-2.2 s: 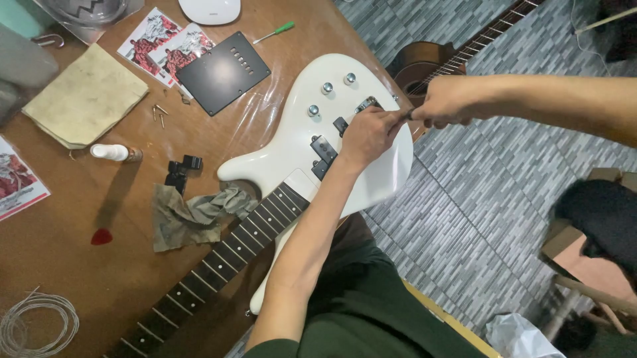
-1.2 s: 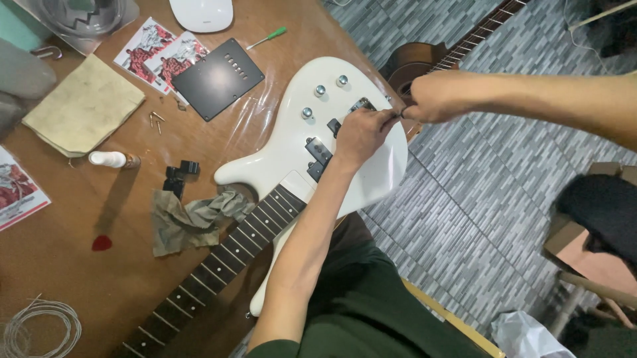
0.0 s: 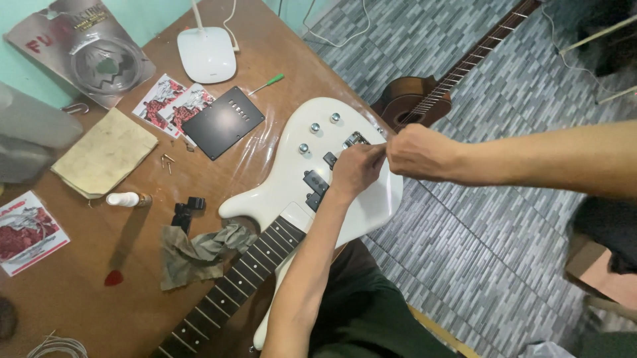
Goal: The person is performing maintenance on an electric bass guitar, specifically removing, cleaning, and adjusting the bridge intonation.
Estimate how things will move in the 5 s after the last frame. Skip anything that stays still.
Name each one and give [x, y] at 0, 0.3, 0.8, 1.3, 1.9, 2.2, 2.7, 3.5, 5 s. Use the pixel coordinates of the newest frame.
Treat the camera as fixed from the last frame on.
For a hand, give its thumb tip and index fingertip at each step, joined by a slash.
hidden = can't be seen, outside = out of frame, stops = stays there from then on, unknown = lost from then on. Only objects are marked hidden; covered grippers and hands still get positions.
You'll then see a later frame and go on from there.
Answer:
black-handled screwdriver: [386, 149] [393, 145] [391, 142] [403, 144] [396, 154] [411, 138] [415, 138] [418, 140] [444, 119]
left hand: [383, 153]/[388, 149] [386, 151]/[389, 148] [384, 148]/[385, 144] [386, 150]/[388, 144] [394, 155]/[392, 156] [391, 152]/[385, 151] [387, 152]/[386, 148] [394, 158]/[390, 147] [379, 152]/[375, 151]
right hand: [401, 155]/[411, 155] [394, 148]/[413, 157] [393, 139]/[411, 135] [403, 124]/[391, 140] [401, 131]/[419, 154] [400, 124]/[407, 127] [399, 142]/[412, 120] [404, 138]/[411, 128] [431, 117]/[425, 120]

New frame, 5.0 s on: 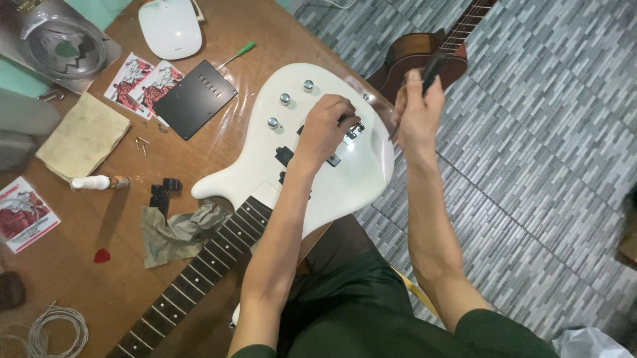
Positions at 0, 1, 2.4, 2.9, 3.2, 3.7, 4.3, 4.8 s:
black-handled screwdriver: [429, 74] [442, 120] [398, 109] [377, 115] [381, 118] [389, 119] [377, 115] [361, 111]
left hand: [358, 119]/[353, 117] [145, 127]/[137, 117] [370, 133]/[369, 120] [374, 125]/[372, 124] [361, 118]/[371, 105] [372, 124]/[375, 121] stops
right hand: [414, 73]/[408, 77] [437, 105]/[422, 137] [392, 103]/[374, 117] [384, 115]/[389, 127] [381, 121]/[400, 120] [368, 121]/[390, 134] [366, 122]/[390, 134] [348, 92]/[357, 86]

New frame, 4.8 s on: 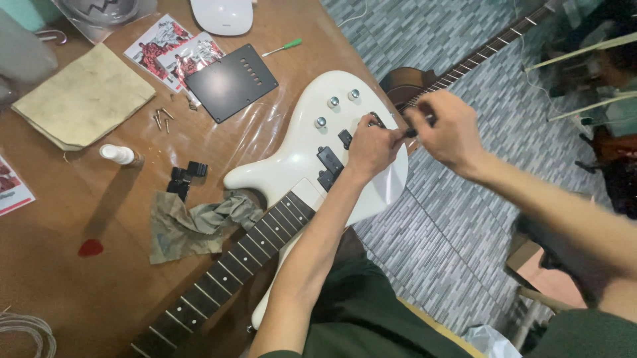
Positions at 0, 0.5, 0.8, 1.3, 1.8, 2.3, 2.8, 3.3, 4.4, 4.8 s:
black-handled screwdriver: [416, 128] [410, 132] [436, 129] [430, 127] [420, 133] [410, 136] [438, 134] [433, 133] [428, 131] [414, 140]
left hand: [403, 138]/[402, 138] [397, 138]/[398, 138] [391, 146]/[390, 146] [400, 143]/[400, 139] [397, 144]/[401, 139] [396, 147]/[400, 139] [393, 146]/[398, 139] [397, 145]/[402, 138] stops
right hand: [408, 110]/[417, 106] [418, 114]/[436, 134] [436, 105]/[439, 117] [427, 101]/[423, 105] [452, 125]/[456, 136] [416, 110]/[422, 135] [447, 109]/[433, 126] [449, 111]/[445, 115] [436, 103]/[424, 110] [454, 133]/[447, 151]

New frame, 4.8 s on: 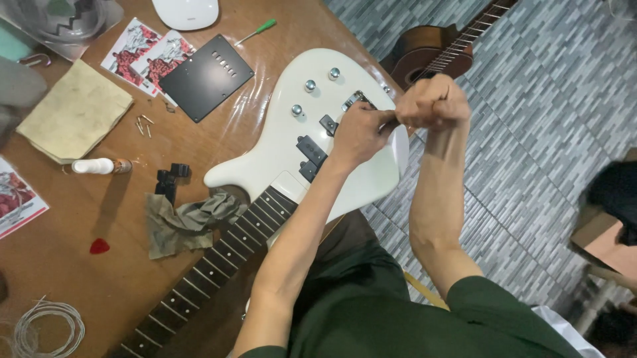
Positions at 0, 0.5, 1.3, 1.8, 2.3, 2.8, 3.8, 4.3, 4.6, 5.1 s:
black-handled screwdriver: [396, 118] [384, 117] [394, 118] [393, 114] [402, 116] [422, 109] [403, 116] [398, 117] [403, 116] [423, 111]
right hand: [439, 106]/[439, 126] [392, 79]/[397, 117] [442, 81]/[437, 113] [409, 85]/[416, 115] [443, 85]/[420, 114] [441, 83]/[434, 86] [436, 102]/[447, 120] [406, 93]/[423, 124] [415, 91]/[433, 115] [409, 110]/[427, 127]

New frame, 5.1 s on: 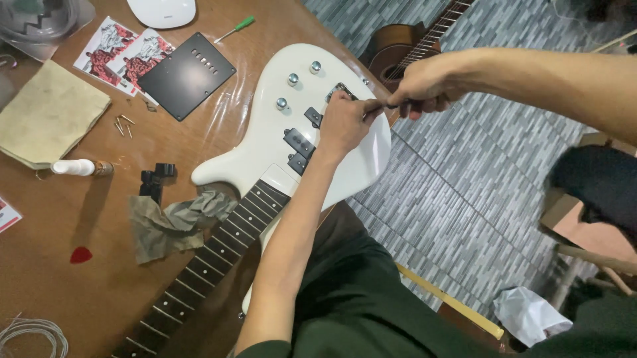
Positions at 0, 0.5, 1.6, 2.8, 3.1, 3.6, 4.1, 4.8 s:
black-handled screwdriver: [400, 103] [392, 103] [389, 106] [398, 92] [406, 91] [412, 95] [393, 85] [419, 97]
left hand: [378, 109]/[384, 104] [379, 112]/[383, 108] [383, 113]/[384, 109] [381, 111]/[384, 106] [383, 117]/[386, 103] [379, 117]/[381, 106] [365, 101]/[370, 110] [380, 118]/[385, 113]
right hand: [387, 103]/[405, 119] [392, 102]/[407, 118] [409, 105]/[411, 101] [380, 88]/[393, 78] [397, 94]/[408, 73] [395, 95]/[411, 82] [379, 90]/[395, 74] [408, 103]/[408, 98]

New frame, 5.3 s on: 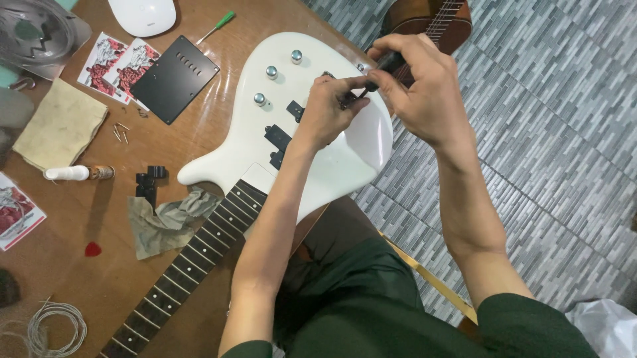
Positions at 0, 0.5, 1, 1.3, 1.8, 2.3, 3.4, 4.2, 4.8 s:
black-handled screwdriver: [388, 66] [375, 81] [370, 85] [366, 82] [370, 82] [407, 37] [404, 70] [321, 242] [167, 139]
chrome bass bridge: [345, 98] [345, 98] [345, 98] [345, 98] [345, 98] [345, 98] [358, 77] [312, 256] outside
left hand: [368, 103]/[370, 80] [369, 104]/[369, 87] [370, 95]/[372, 80] [376, 94]/[374, 86] [360, 102]/[355, 86] [362, 104]/[356, 99] [147, 130]/[146, 127] [320, 256]/[304, 232] outside/[248, 352]
right hand: [370, 71]/[373, 50] [357, 88]/[365, 65] [377, 82]/[374, 68] [368, 82]/[369, 66] [371, 98]/[371, 79] [393, 46]/[379, 44] [383, 82]/[386, 84] [309, 263]/[313, 263] [190, 140]/[182, 128]

